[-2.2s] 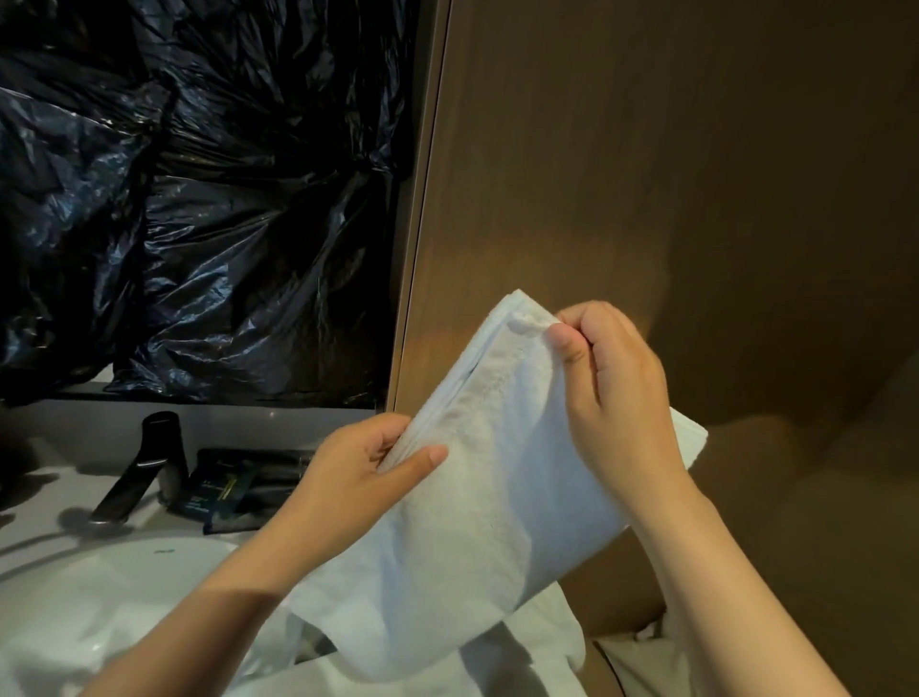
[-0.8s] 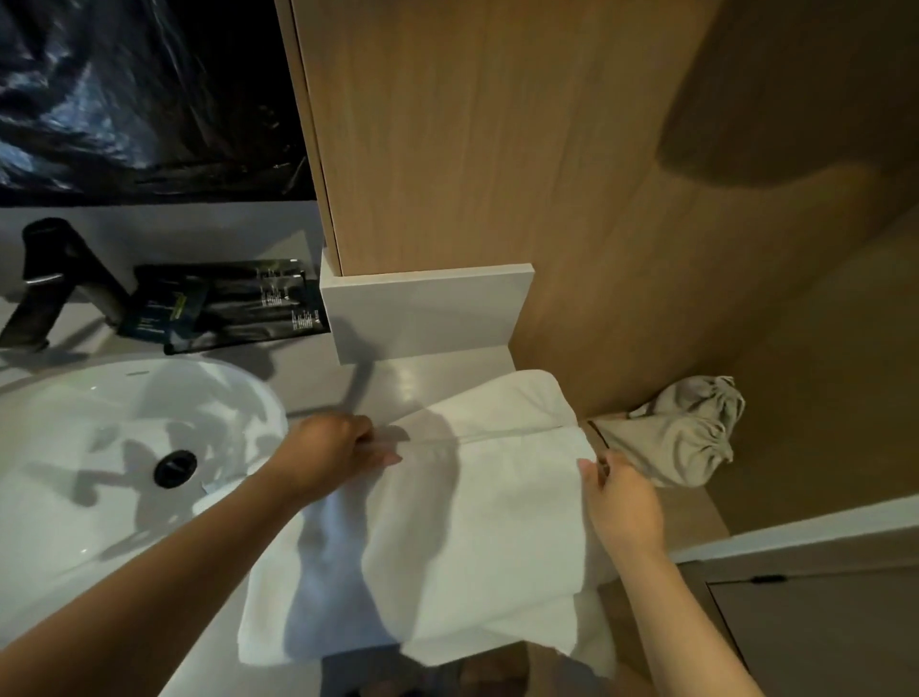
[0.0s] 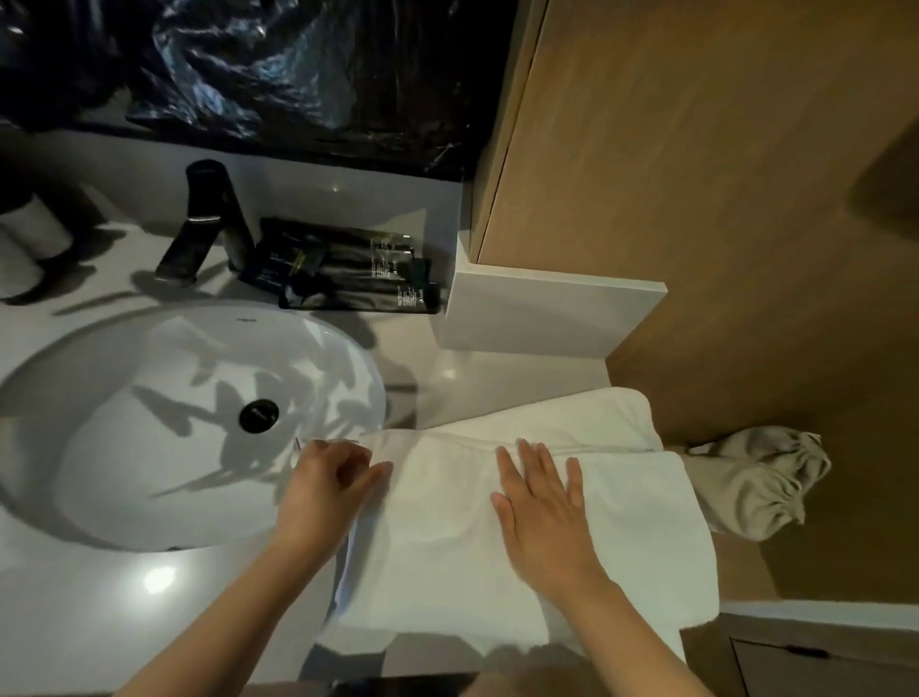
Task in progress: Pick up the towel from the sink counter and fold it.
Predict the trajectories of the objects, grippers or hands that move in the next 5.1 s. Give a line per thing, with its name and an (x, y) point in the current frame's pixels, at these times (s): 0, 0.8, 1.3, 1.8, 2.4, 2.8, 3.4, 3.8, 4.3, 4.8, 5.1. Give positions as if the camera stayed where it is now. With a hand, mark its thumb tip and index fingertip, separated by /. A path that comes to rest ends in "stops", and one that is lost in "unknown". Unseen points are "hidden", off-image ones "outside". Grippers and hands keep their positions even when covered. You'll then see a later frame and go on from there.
white hand towel: (495, 546) (501, 540) (502, 539) (510, 534) (527, 539) (524, 539) (556, 452) (558, 370) (520, 452) (527, 473) (531, 475)
left hand: (387, 463)/(366, 484) (379, 453)/(348, 477) (377, 446)/(362, 469) (387, 451)/(378, 427) (472, 488)/(442, 460) (481, 450)/(472, 416) (511, 384)/(480, 363) (502, 382)/(485, 363) (478, 509)/(455, 498) (551, 433)/(540, 419) (598, 410)/(591, 381)
right hand: (499, 488)/(503, 440) (481, 440)/(484, 451) (483, 444)/(489, 450) (527, 456)/(535, 426) (592, 477)/(599, 437) (588, 463)/(589, 435) (656, 378)/(663, 371) (668, 388)/(666, 366) (623, 531)/(614, 525) (644, 511)/(637, 561) (636, 514)/(615, 554)

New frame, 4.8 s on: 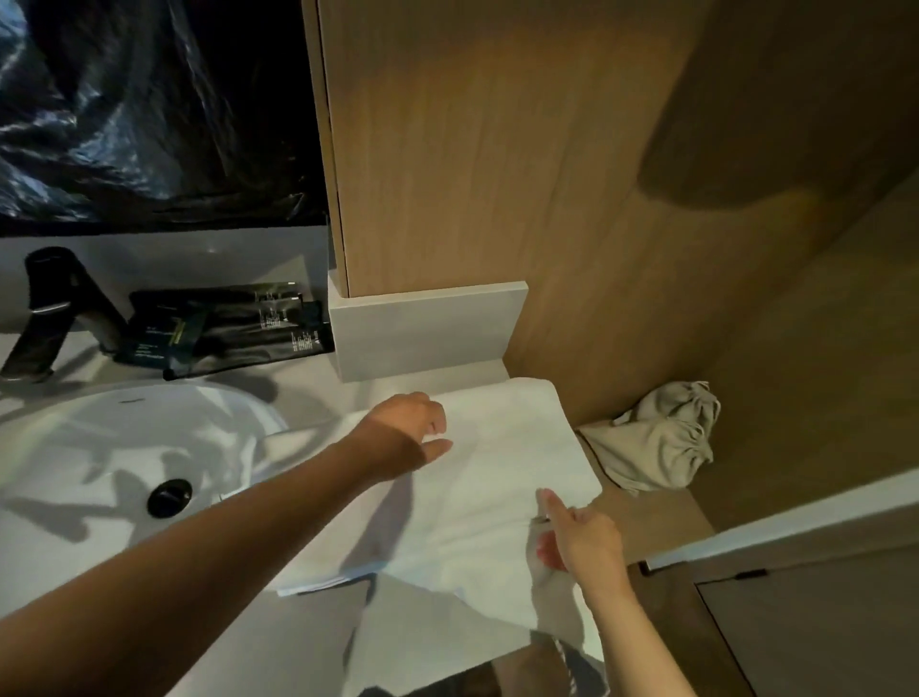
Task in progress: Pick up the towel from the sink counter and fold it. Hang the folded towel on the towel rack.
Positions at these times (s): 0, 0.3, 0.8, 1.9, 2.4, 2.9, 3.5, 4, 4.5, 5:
white hand towel: (438, 481) (447, 482) (432, 486) (892, 341) hidden hidden hidden hidden hidden hidden
left hand: (451, 438)/(441, 428) (495, 406)/(487, 381) (486, 403)/(469, 370) outside unknown
right hand: (548, 487)/(549, 534) (545, 491)/(533, 533) (525, 482)/(524, 514) outside unknown

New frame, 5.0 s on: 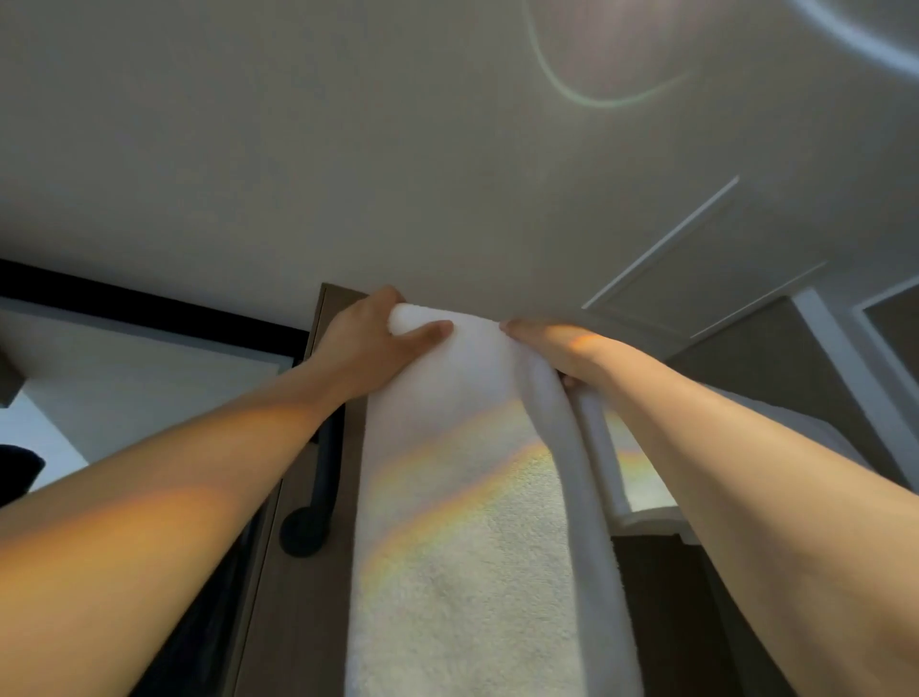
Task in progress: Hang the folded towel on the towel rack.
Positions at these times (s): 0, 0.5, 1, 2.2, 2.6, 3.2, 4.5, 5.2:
white hand towel: (471, 481) (478, 447) (475, 434) (461, 411) (460, 417) (470, 379) (479, 396) (467, 397)
left hand: (444, 319)/(411, 315) (441, 316)/(409, 311) (441, 321)/(401, 307) (406, 297)/(391, 302) (414, 322)/(369, 310) (398, 292)/(374, 318) (419, 465)/(421, 479) (392, 491)/(396, 478)
right hand: (507, 323)/(523, 343) (576, 379)/(577, 388) (547, 373)/(548, 388) (531, 324)/(531, 336) (531, 334)/(543, 337) (538, 323)/(555, 351) (547, 439)/(551, 452) (537, 484)/(532, 469)

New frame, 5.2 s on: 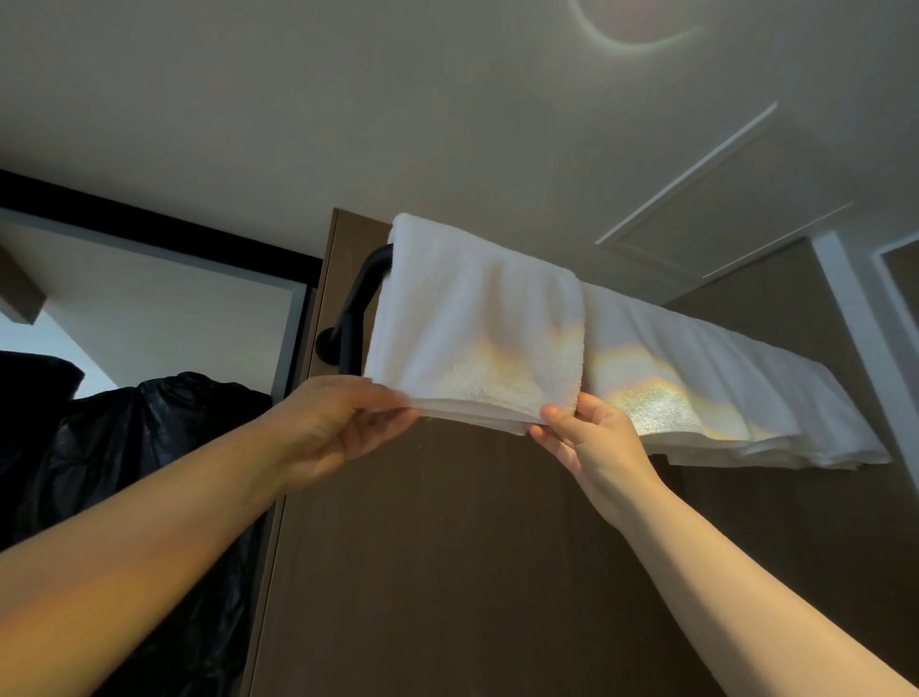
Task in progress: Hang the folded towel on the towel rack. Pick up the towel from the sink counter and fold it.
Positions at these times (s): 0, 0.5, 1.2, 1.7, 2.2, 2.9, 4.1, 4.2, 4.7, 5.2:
white hand towel: (481, 323) (477, 327) (474, 329) (474, 328) (464, 330) (472, 333) hidden hidden hidden hidden
left hand: (412, 403)/(414, 394) (407, 412)/(402, 397) (398, 411)/(388, 394) (398, 410)/(398, 404) (399, 413)/(401, 407) (415, 408)/(403, 420) unknown
right hand: (541, 405)/(538, 391) (532, 422)/(529, 411) (537, 403)/(524, 404) (530, 405)/(548, 432) (448, 277)/(478, 234) (541, 365)/(555, 345) outside outside unknown

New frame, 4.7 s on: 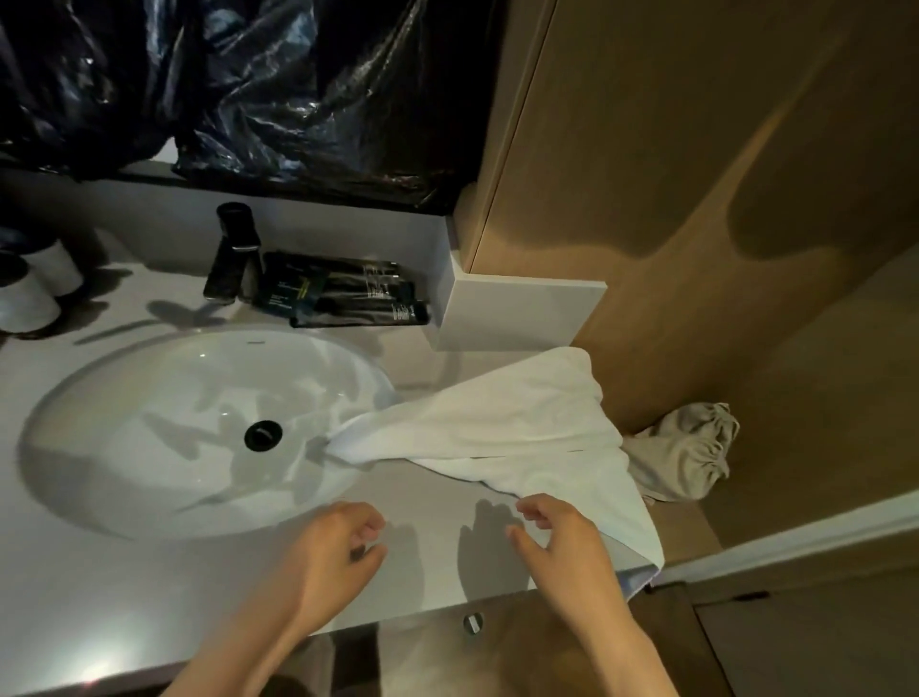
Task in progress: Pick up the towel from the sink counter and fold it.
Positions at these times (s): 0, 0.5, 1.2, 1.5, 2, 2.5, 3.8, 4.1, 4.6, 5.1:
white hand towel: (517, 431) (517, 431) (514, 429) (512, 423) (504, 454) (543, 443) (545, 445) (505, 446) (589, 308) (528, 333)
left hand: (381, 550)/(386, 533) (355, 527)/(357, 527) (462, 500)/(459, 461) (471, 432)/(460, 444) (481, 407)/(467, 393) (390, 477)/(385, 448) (391, 406)/(370, 439) (403, 361)/(383, 397) (481, 74)/(479, 130) (475, 122)/(485, 128)
right hand: (505, 518)/(511, 496) (488, 489)/(489, 471) (538, 483)/(531, 474) (566, 430)/(557, 429) (564, 401)/(559, 404) (487, 438)/(481, 425) (447, 450)/(446, 428) (529, 440)/(522, 420) (755, 134)/(722, 155) (641, 174)/(635, 201)

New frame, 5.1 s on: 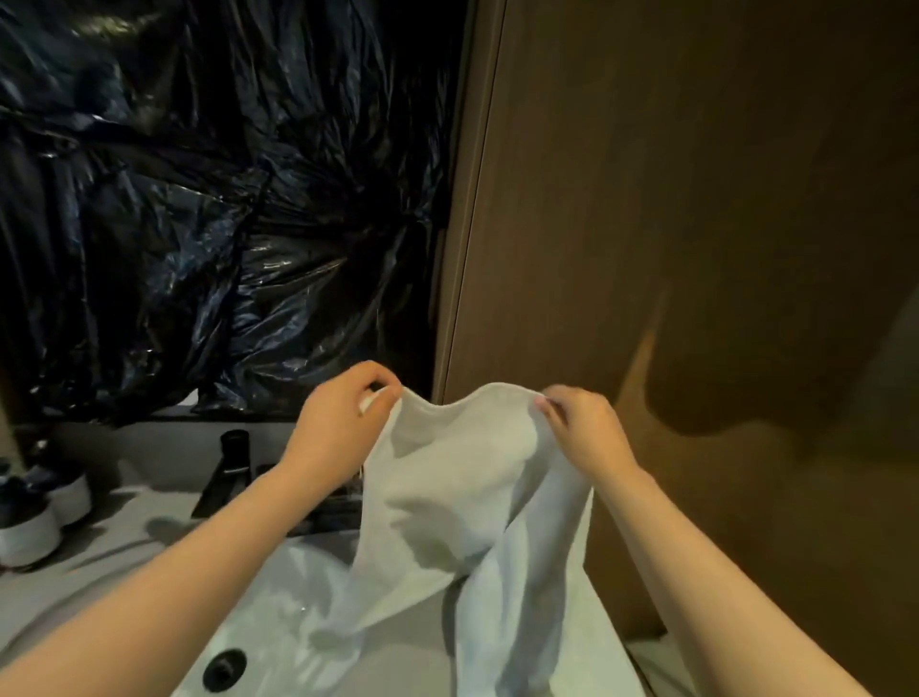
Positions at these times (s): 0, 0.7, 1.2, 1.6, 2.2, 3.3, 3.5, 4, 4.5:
white hand towel: (481, 532) (495, 587) (505, 491) (488, 494) (483, 503) (536, 491) (541, 498) (546, 498) (529, 462)
left hand: (394, 387)/(400, 391) (431, 474)/(429, 459) (490, 370)/(489, 333) (486, 336)/(481, 350) (500, 312)/(494, 328) (521, 365)/(518, 315) (560, 378)/(561, 326) (568, 349)/(558, 367) (503, 296)/(471, 314)
right hand: (536, 398)/(538, 417) (559, 483)/(552, 500) (511, 326)/(504, 339) (534, 373)/(521, 369) (496, 405)/(511, 384) (607, 371)/(587, 384) (591, 355)/(570, 365) (609, 395)/(605, 393) (657, 387)/(652, 402)

